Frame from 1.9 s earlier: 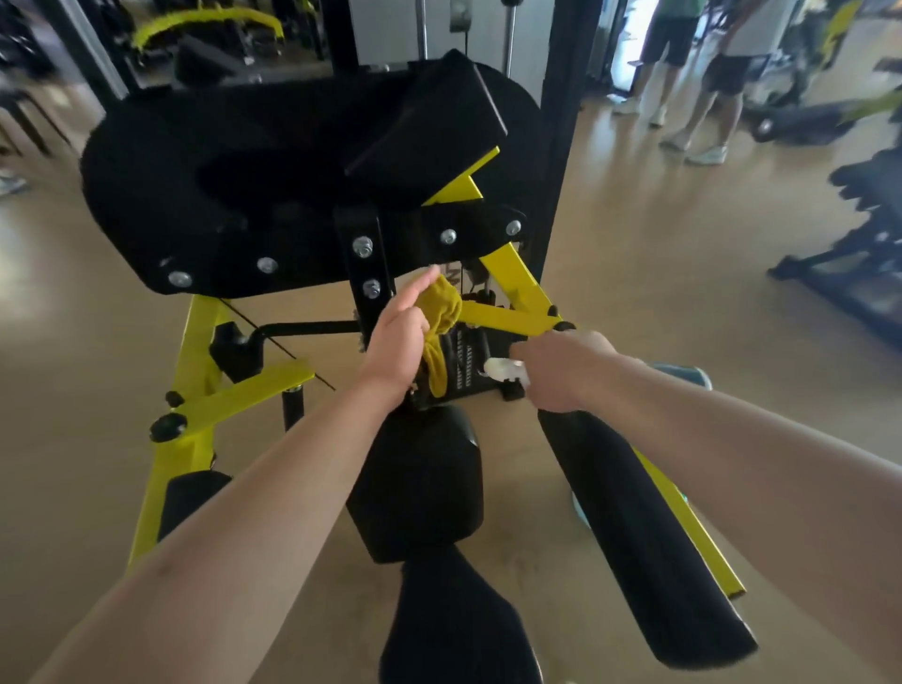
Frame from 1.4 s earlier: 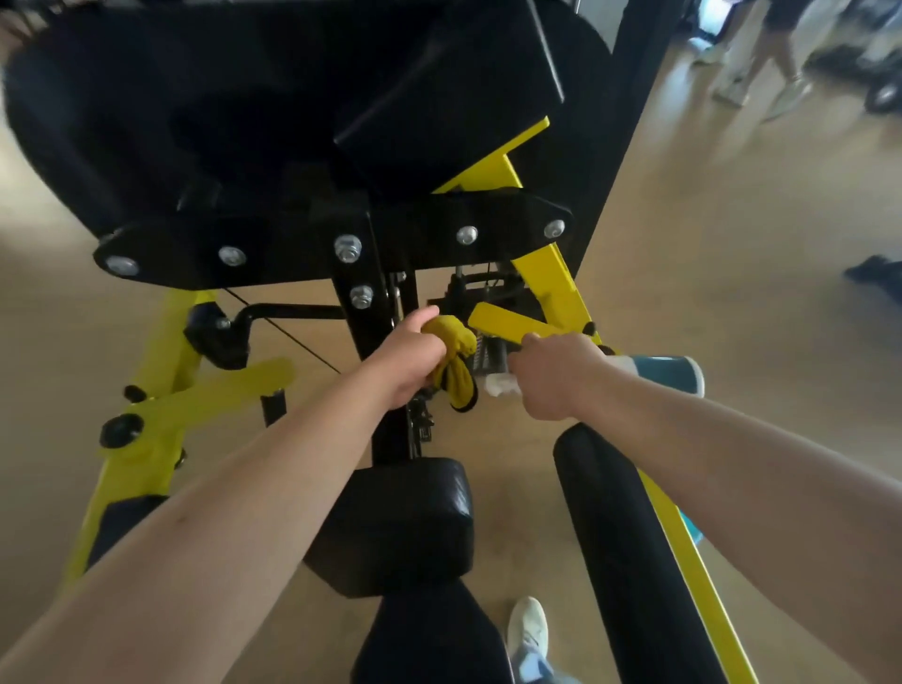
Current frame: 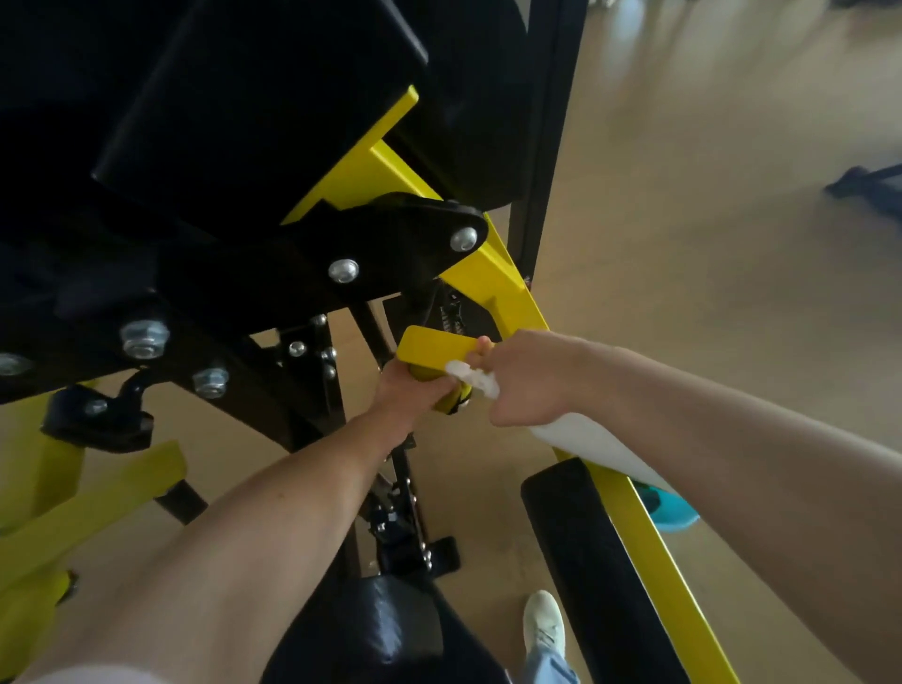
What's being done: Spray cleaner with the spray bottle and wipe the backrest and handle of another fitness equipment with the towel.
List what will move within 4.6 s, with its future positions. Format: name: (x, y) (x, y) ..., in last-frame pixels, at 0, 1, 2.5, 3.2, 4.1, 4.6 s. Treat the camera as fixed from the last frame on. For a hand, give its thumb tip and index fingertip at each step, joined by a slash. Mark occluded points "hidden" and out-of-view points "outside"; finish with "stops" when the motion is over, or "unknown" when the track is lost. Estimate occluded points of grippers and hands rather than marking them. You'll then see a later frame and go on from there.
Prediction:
yellow towel with black trim: (448, 395) (443, 407) (443, 424) (441, 414) (292, 508) (187, 612)
white spray bottle with teal label: (578, 434) (571, 435) (574, 440) (575, 439) (435, 479) (290, 548)
left hand: (471, 369)/(432, 354) (462, 394)/(464, 374) (464, 390)/(447, 403) (465, 383)/(444, 371) (284, 456)/(287, 445) (158, 601)/(110, 572)
right hand: (499, 394)/(496, 380) (498, 395)/(490, 383) (503, 397)/(454, 363) (494, 399)/(476, 381) (352, 479)/(339, 471) (197, 571)/(186, 549)

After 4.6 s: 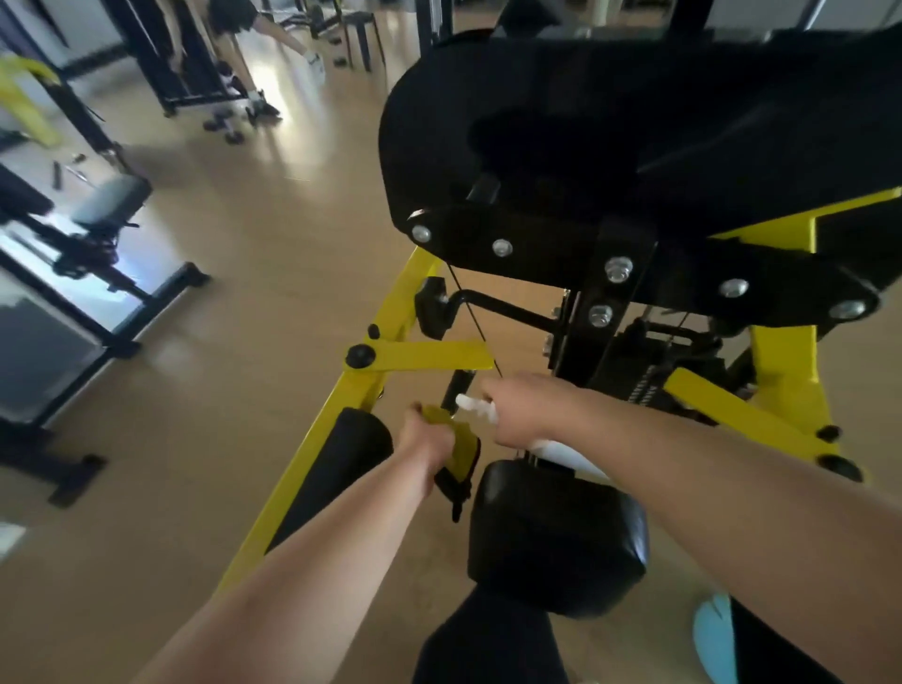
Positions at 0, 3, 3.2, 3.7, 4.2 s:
yellow towel with black trim: (454, 451) (456, 387) (453, 388) (442, 408) (461, 432)
white spray bottle with teal label: (561, 451) (541, 415) (543, 413) (531, 410) (609, 451)
left hand: (451, 431)/(421, 398) (467, 370)/(454, 383) (473, 385)/(460, 386) (439, 389)/(440, 394) (469, 412)/(477, 414)
right hand: (500, 426)/(493, 410) (479, 379)/(458, 325) (479, 377)/(457, 324) (484, 379)/(457, 331) (566, 418)/(551, 385)

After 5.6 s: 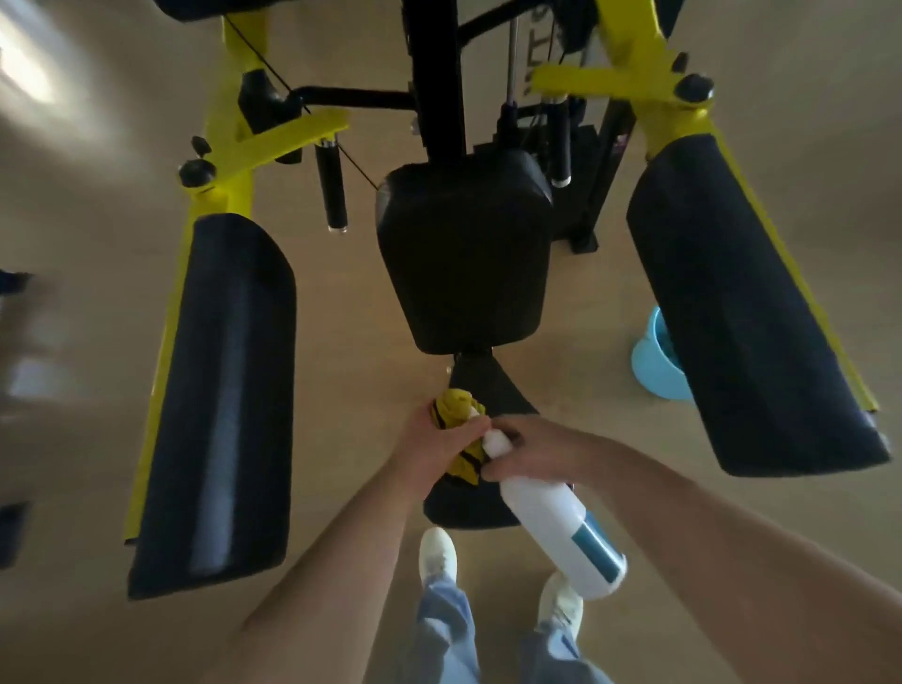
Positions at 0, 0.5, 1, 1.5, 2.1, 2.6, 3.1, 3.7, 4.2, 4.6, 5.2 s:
yellow towel with black trim: (459, 430) (447, 427) (444, 430) (443, 443) (412, 461) (430, 471) (524, 477) (546, 469) (551, 463) (550, 440) (525, 404)
white spray bottle with teal label: (555, 519) (516, 493) (501, 485) (514, 511) (480, 557) (530, 587) (577, 589) (596, 579) (597, 554) (607, 529) (586, 506)
left hand: (497, 417)/(478, 405) (456, 406)/(449, 411) (441, 401)/(434, 403) (441, 408)/(438, 416) (394, 428)/(402, 427) (415, 434)/(421, 435) (514, 438)/(531, 434) (526, 460)/(536, 438) (564, 497)/(565, 457) (563, 462)/(562, 452) (542, 429)/(534, 402)
right hand: (482, 473)/(477, 442) (469, 448)/(474, 429) (467, 437)/(473, 433) (488, 452)/(499, 452) (438, 499)/(449, 502) (487, 522)/(495, 524) (542, 518)/(550, 523) (569, 505)/(579, 510) (571, 489)/(581, 490) (585, 471)/(594, 473) (561, 450)/(569, 450)

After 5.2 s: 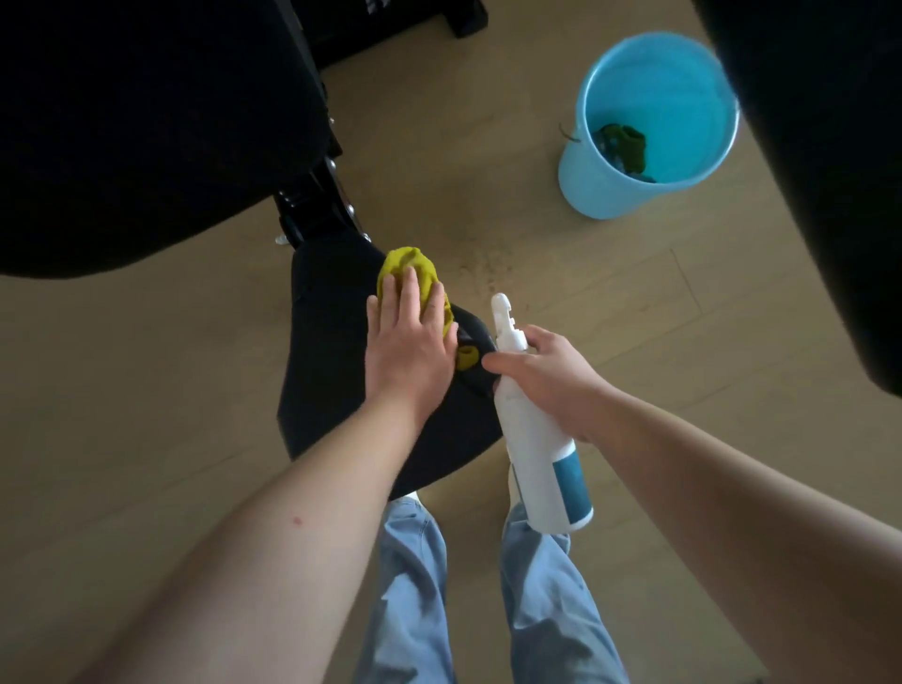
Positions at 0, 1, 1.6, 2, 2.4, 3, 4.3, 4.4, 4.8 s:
yellow towel with black trim: (416, 293) (336, 257) (333, 270) (428, 399) (377, 273) (399, 297) (434, 410) (429, 411) (338, 267)
white spray bottle with teal label: (538, 432) (492, 412) (516, 477) (522, 458) (532, 457) (571, 479) (513, 452) (498, 448) (451, 406)
left hand: (451, 325)/(432, 285) (363, 277)/(350, 245) (363, 290)/(357, 266) (453, 462)/(441, 403) (412, 292)/(393, 255) (425, 317)/(406, 269) (450, 479)/(454, 425) (433, 446)/(432, 396) (350, 270)/(326, 234)
right hand: (483, 358)/(497, 351) (429, 343)/(439, 336) (447, 407)/(456, 401) (455, 380)/(462, 377) (463, 379)/(477, 382) (496, 399)/(505, 399) (439, 376)/(451, 379) (420, 375)/(430, 377) (381, 340)/(393, 338)

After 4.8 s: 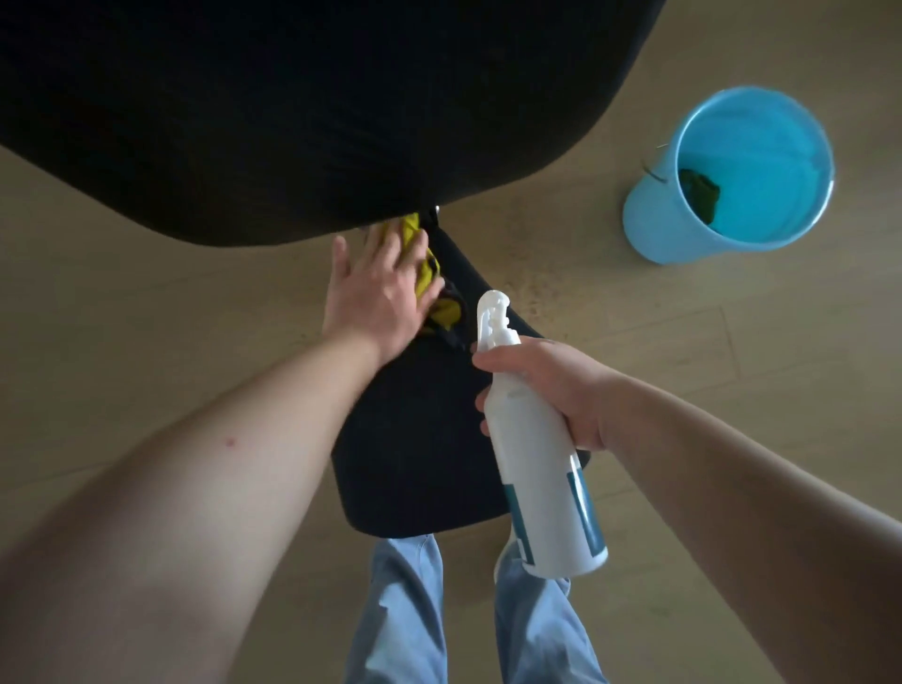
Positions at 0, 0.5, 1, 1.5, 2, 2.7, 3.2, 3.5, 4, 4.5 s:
yellow towel with black trim: (420, 268) (381, 352) (368, 420) (310, 382) (321, 388) (399, 259) (387, 406) (396, 421) (415, 227) (486, 469)
white spray bottle with teal label: (537, 451) (555, 521) (528, 553) (510, 594) (481, 507) (507, 429) (532, 520) (525, 538) (533, 459) (566, 483)
left hand: (435, 274)/(413, 230) (406, 377)/(373, 329) (390, 413)/(350, 378) (251, 351)/(291, 360) (286, 359)/(317, 360) (439, 286)/(414, 244) (422, 462)/(412, 411) (442, 472)/(425, 417) (447, 241)/(436, 215) (512, 517)/(511, 498)
right hand: (472, 363)/(479, 360) (477, 433)/(482, 422) (445, 467)/(452, 455) (406, 511)/(422, 500) (401, 430)/(419, 417) (452, 347)/(461, 342) (467, 423)/(478, 411) (464, 449)/(469, 422) (483, 376)/(489, 362) (518, 385)/(517, 372)

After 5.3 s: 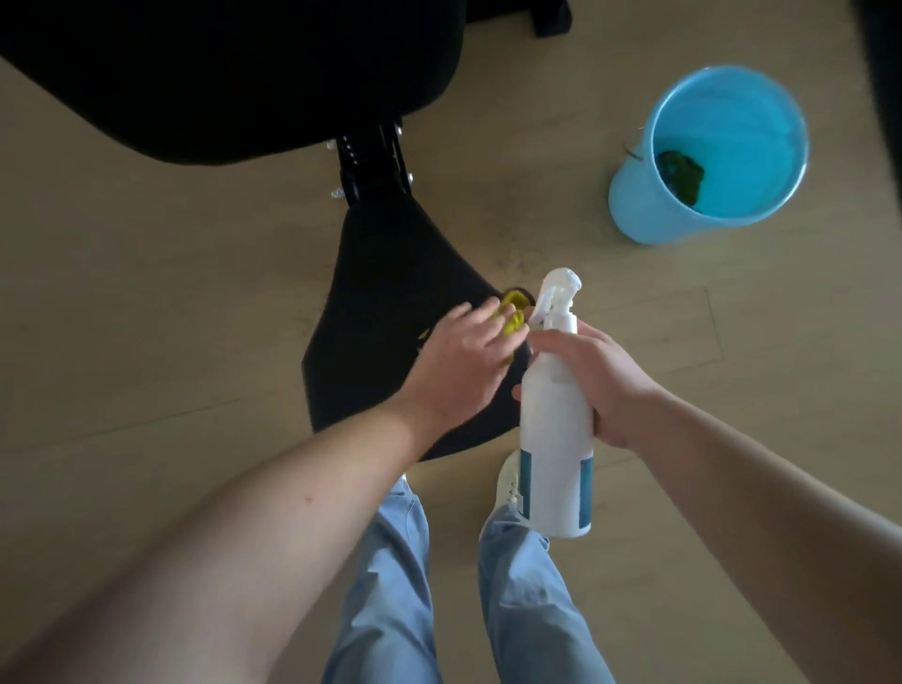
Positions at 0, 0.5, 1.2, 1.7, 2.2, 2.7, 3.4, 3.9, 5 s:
yellow towel with black trim: (507, 316) (469, 243) (359, 398) (327, 315) (344, 253) (418, 190) (478, 242) (541, 420) (386, 464)
white spray bottle with teal label: (555, 420) (594, 442) (532, 461) (513, 425) (481, 406) (481, 367) (613, 423) (616, 476) (516, 481)
left hand: (496, 363)/(510, 332) (479, 267)/(474, 243) (397, 437)/(366, 382) (331, 302)/(322, 300) (333, 229)/(330, 249) (429, 176)/(413, 200) (488, 236)/(461, 248) (524, 447)/(537, 432) (358, 487)/(377, 493)
right hand: (523, 338)/(520, 330) (562, 358)/(558, 339) (483, 382)/(481, 360) (467, 345)/(461, 323) (443, 332)/(440, 316) (475, 288)/(469, 268) (609, 343)/(603, 312) (605, 388)/(607, 355) (486, 396)/(482, 362)

